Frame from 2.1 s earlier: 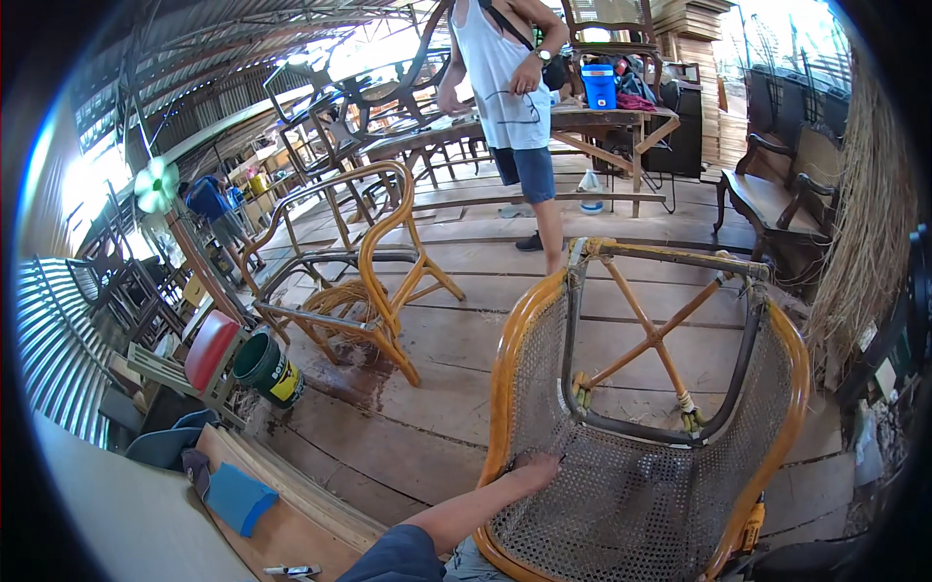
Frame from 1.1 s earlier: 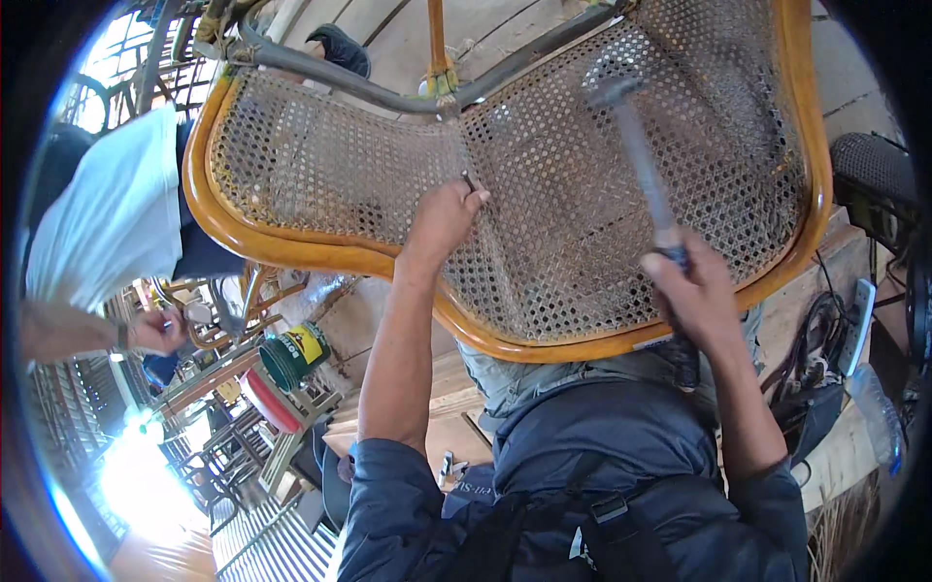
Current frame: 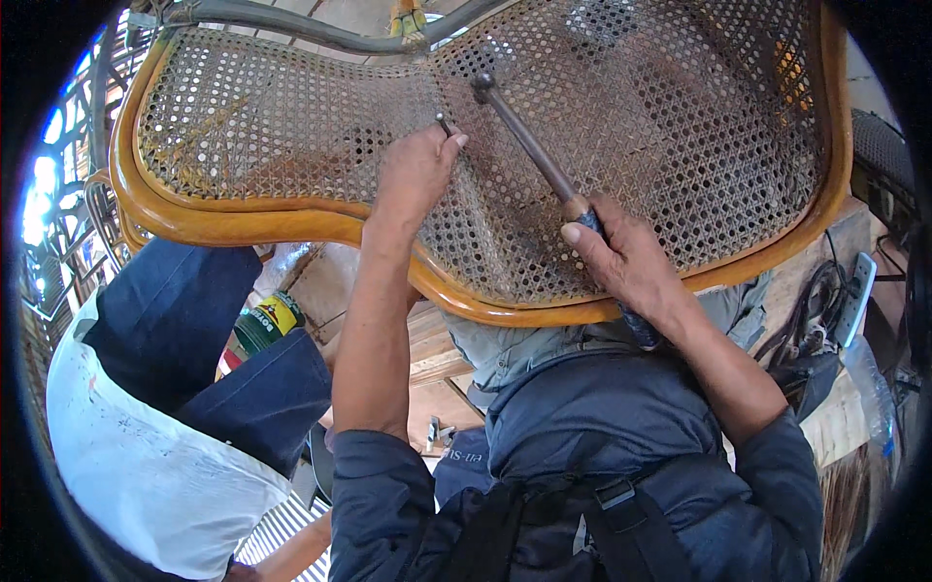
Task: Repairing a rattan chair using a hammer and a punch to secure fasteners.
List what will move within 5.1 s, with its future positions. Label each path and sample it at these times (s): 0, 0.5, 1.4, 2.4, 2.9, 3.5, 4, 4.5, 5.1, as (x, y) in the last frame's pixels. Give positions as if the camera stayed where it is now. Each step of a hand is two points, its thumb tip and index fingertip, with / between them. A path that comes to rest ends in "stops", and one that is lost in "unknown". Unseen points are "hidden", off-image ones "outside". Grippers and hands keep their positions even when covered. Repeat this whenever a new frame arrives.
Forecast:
metal-shafted hammer: (561, 189) (539, 177) (580, 190) (541, 201) (568, 208) (539, 213) (576, 195) (584, 215) (560, 224)
small metal punch: (444, 127) (450, 128) (438, 147) (447, 145) (438, 160) (449, 154) (429, 160) (441, 175) (460, 168)
left hand: (462, 139)/(443, 147) (463, 139)/(440, 151) (458, 148)/(451, 150) (462, 151)/(448, 160) (454, 162)/(447, 169) (463, 160)/(447, 174) (454, 167)/(446, 180) (457, 176)/(452, 176) (474, 179)/(463, 178)
right hand: (567, 233)/(579, 227) (552, 235)/(571, 225) (592, 234)/(606, 237) (556, 239)/(581, 234) (582, 257)/(604, 250) (559, 262)/(583, 249) (584, 246)/(605, 242) (598, 265)/(613, 252) (578, 296)/(601, 276)

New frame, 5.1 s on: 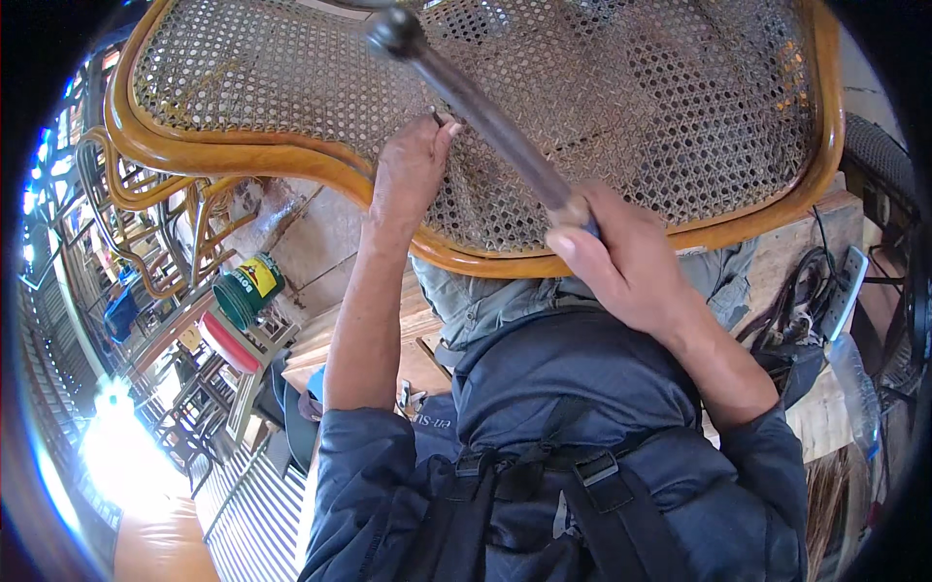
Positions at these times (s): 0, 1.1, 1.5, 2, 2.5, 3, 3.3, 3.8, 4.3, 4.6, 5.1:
metal-shafted hammer: (530, 163) (582, 169) (537, 173) (512, 181) (572, 160) (560, 180) (529, 197) (552, 186) (543, 210) (579, 171) (564, 197)
small metal punch: (440, 119) (424, 141) (430, 139) (438, 138) (425, 151) (434, 151) (442, 149) (427, 151) (449, 147) (426, 160) (439, 160)
left hand: (453, 129)/(443, 129) (443, 140)/(440, 143) (446, 141)/(442, 142) (454, 145)/(437, 157) (443, 151)/(438, 149) (451, 151)/(446, 150) (457, 157)/(447, 158) (444, 151)/(441, 152) (462, 155)/(444, 166) (448, 156)/(443, 159) (453, 163)/(450, 163)
right hand: (545, 232)/(573, 221) (595, 222)/(623, 225) (561, 241)/(591, 232) (542, 254)/(572, 230) (585, 214)/(615, 216) (578, 236)/(604, 228) (562, 250)/(581, 230) (588, 256)/(588, 221) (569, 266)/(587, 236) (597, 233)/(620, 225) (588, 261)/(612, 247)

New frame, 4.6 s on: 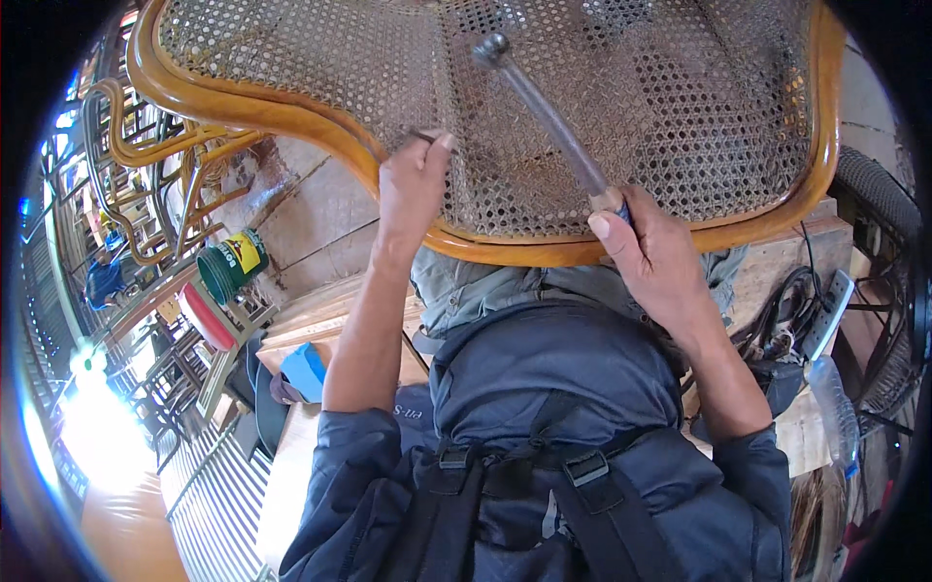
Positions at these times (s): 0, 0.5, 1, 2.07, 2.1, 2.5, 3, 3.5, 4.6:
metal-shafted hammer: (580, 160) (563, 182) (535, 194) (549, 204) (540, 205) (537, 208) (583, 188) (574, 197) (585, 196)
small metal punch: (428, 140) (441, 141) (451, 141) (450, 155) (448, 155) (450, 157) (413, 168) (441, 163) (439, 178)
left hand: (450, 137)/(444, 141) (455, 145)/(450, 146) (465, 146)/(450, 154) (456, 157)/(451, 156) (456, 159)/(451, 158) (465, 162)/(455, 168) (434, 165)/(438, 165) (457, 164)/(455, 163) (451, 178)/(453, 177)
right hand: (592, 219)/(614, 218) (582, 245)/(605, 237) (562, 236)/(587, 229) (571, 272)/(600, 254) (566, 273)/(595, 255) (561, 263)/(587, 248) (593, 239)/(624, 242) (588, 246)/(614, 243) (593, 250)/(623, 248)

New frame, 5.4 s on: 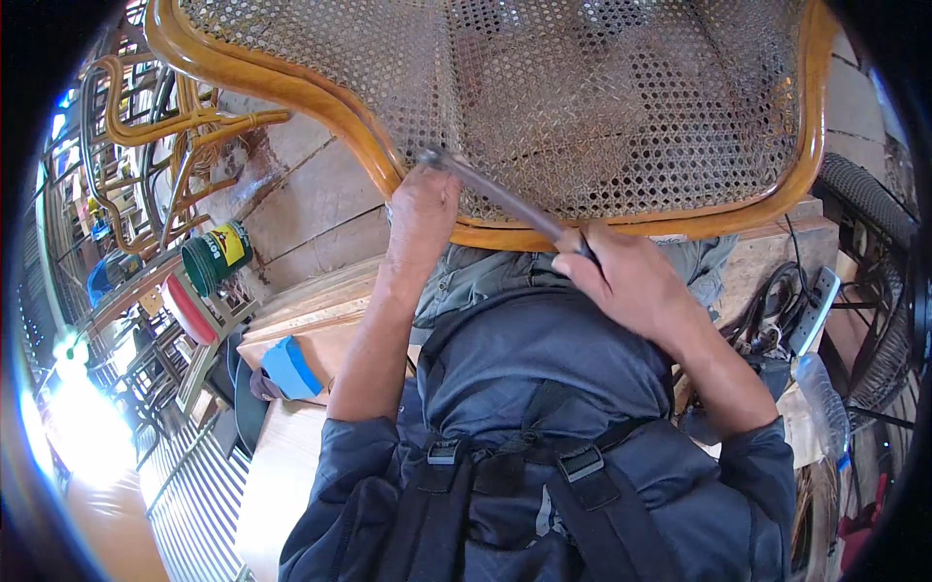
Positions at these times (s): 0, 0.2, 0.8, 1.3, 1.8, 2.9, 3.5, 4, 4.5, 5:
metal-shafted hammer: (534, 218) (543, 210) (580, 197) (537, 227) (556, 216) (542, 232) (580, 196) (617, 188) (600, 204) (561, 221)
small metal punch: (438, 167) (449, 162) (437, 170) (448, 172) (456, 174) (452, 178) (405, 173) (388, 206) (416, 214) (437, 207)
left hand: (459, 174)/(451, 183) (461, 173)/(452, 180) (454, 170)/(452, 173) (463, 176)/(459, 177) (466, 179)/(458, 184) (465, 187)/(455, 190) (442, 178)/(443, 181) (411, 198)/(418, 197) (439, 208)/(445, 207) (458, 208)/(460, 211)
right hand: (560, 267)/(589, 254) (566, 267)/(590, 250) (593, 247)/(616, 242) (564, 277)/(594, 261) (571, 270)/(599, 255) (568, 300)/(599, 276) (592, 254)/(613, 243) (627, 234)/(640, 237) (609, 250)/(629, 247) (577, 283)/(617, 274)

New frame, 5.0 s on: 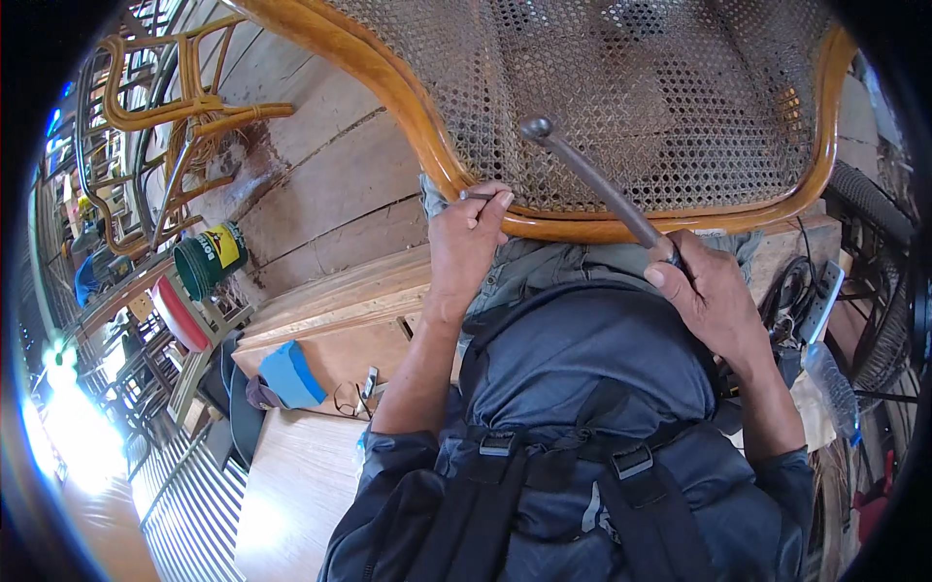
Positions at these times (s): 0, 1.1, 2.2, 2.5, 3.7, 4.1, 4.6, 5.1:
metal-shafted hammer: (626, 212) (625, 230) (607, 214) (595, 216) (590, 208) (578, 217) (584, 204) (604, 185)
small metal punch: (482, 196) (521, 193) (468, 187) (473, 189) (466, 184) (474, 184) (481, 172) (450, 167)
left hand: (507, 198)/(504, 203) (531, 205)/(521, 200) (491, 190)/(489, 190) (495, 194)/(491, 194) (486, 186)/(480, 188) (489, 188)/(481, 191) (497, 179)/(482, 184) (482, 171)/(475, 171)
right hand: (647, 272)/(675, 265) (650, 283)/(662, 270) (633, 267)/(654, 256) (623, 270)/(649, 255) (618, 263)/(647, 253) (619, 286)/(638, 254) (625, 287)/(633, 244) (631, 237)/(649, 239)

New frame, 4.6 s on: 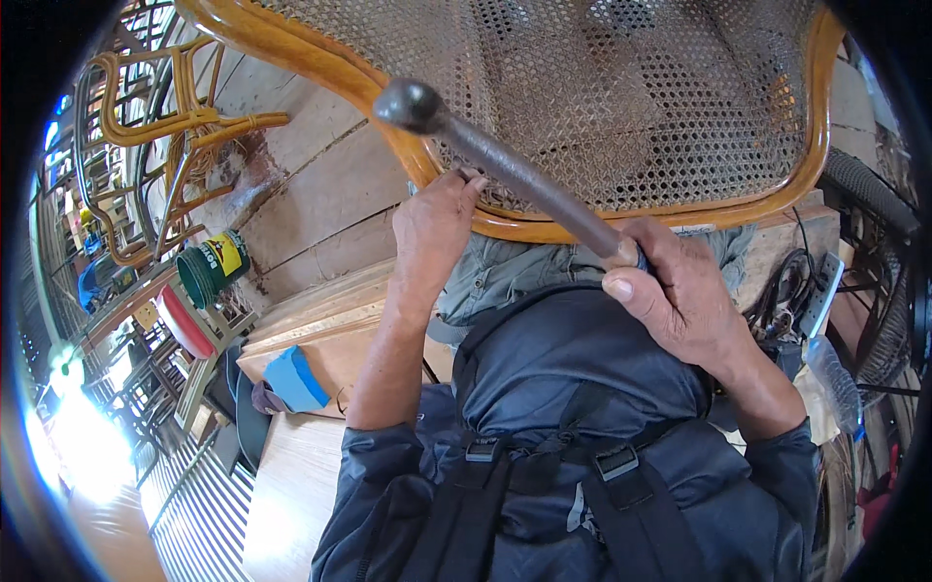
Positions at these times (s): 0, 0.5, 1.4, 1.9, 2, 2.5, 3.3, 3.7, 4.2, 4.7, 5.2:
metal-shafted hammer: (559, 205) (583, 184) (565, 200) (569, 201) (584, 176) (568, 187) (576, 163) (569, 172) (544, 189) (550, 181) (569, 158)
small metal punch: (466, 176) (435, 173) (457, 177) (448, 176) (420, 164) (439, 168) (417, 156) (434, 158) (439, 162) (434, 160) (427, 147)
left hand: (482, 182)/(468, 188) (467, 175)/(461, 175) (471, 183)/(458, 190) (461, 180)/(451, 184) (446, 166)/(444, 169) (458, 171)/(450, 171) (443, 161)/(440, 161) (451, 161)/(443, 161) (452, 170)/(440, 174) (445, 166)/(434, 169) (444, 152)/(435, 153)
right hand: (600, 288)/(613, 243) (610, 236)/(633, 237) (601, 264)/(628, 251) (594, 244)/(624, 238) (602, 229)/(627, 229) (595, 236)/(624, 233) (593, 211)/(609, 211) (593, 213)/(612, 214) (580, 248)/(597, 232) (577, 221)/(597, 217) (591, 201)/(607, 204)

